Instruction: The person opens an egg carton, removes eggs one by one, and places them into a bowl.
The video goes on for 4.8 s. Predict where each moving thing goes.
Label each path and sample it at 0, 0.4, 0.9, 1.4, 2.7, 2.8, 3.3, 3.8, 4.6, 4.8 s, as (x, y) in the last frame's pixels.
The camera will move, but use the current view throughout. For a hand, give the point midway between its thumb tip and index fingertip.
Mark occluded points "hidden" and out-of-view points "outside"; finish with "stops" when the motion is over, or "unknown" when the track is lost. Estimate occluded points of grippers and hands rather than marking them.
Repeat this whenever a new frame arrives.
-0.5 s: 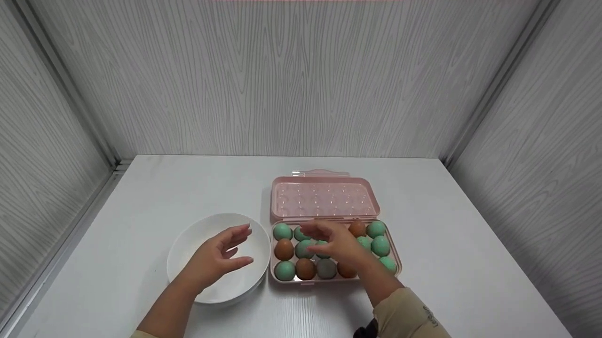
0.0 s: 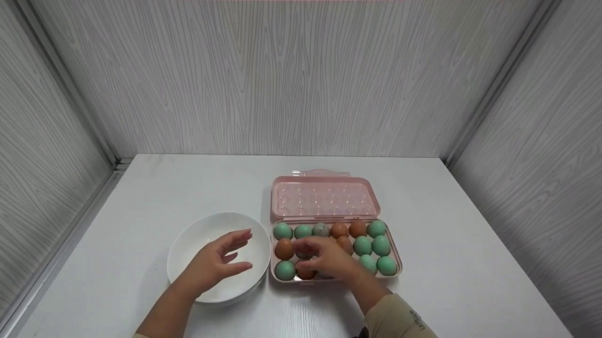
green egg: (285, 270) (285, 270) (285, 270) (284, 270) (288, 250) (287, 245) (276, 236) (270, 235) (262, 234) (258, 232)
left hand: (248, 242) (249, 245) (248, 244) (248, 243) (254, 241) (256, 241) (265, 236) (268, 229) (264, 227) (260, 225)
right hand: (289, 250) (284, 256) (280, 264) (278, 266) (282, 246) (283, 240) (272, 233) (264, 231) (269, 224) (276, 220)

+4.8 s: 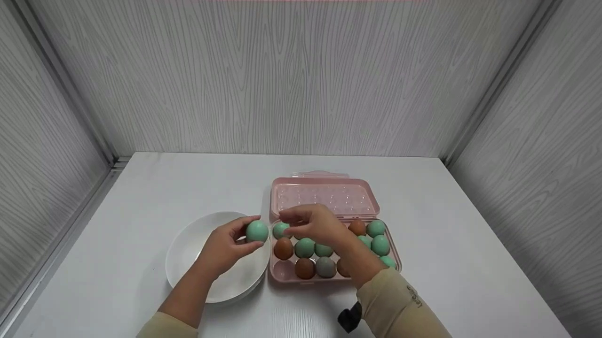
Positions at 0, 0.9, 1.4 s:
green egg: (257, 232) (235, 240) (234, 250)
left hand: (259, 225) (236, 235) (236, 247)
right hand: (276, 220) (291, 223) (290, 224)

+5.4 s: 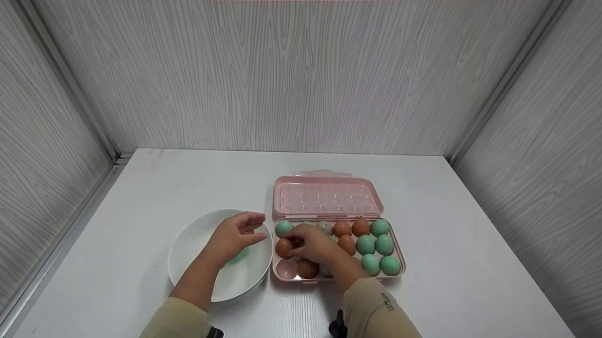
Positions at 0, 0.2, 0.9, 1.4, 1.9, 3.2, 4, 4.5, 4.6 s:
brown egg: (285, 248) (285, 248) (287, 246) (286, 232) (282, 226) (269, 222) (256, 232) (261, 245) (261, 247)
left hand: (263, 221) (262, 221) (261, 222) (262, 223) (269, 223) (272, 217) (259, 229) (263, 243) (264, 244)
right hand: (279, 241) (279, 242) (280, 239) (280, 227) (277, 221) (266, 215) (276, 215) stops

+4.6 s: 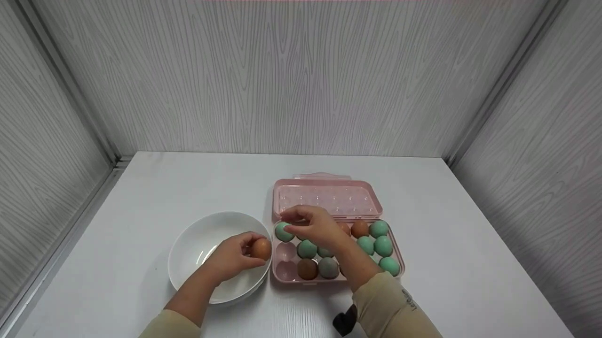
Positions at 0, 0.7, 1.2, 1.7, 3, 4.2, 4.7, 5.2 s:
brown egg: (261, 249) (259, 258) (255, 266) (251, 269) (240, 267) stops
left hand: (264, 246) (260, 254) (254, 258) (248, 254) (257, 223) (258, 228) stops
right hand: (278, 218) (277, 221) (278, 223) (281, 223) (296, 217) (278, 228) (278, 227) (284, 218)

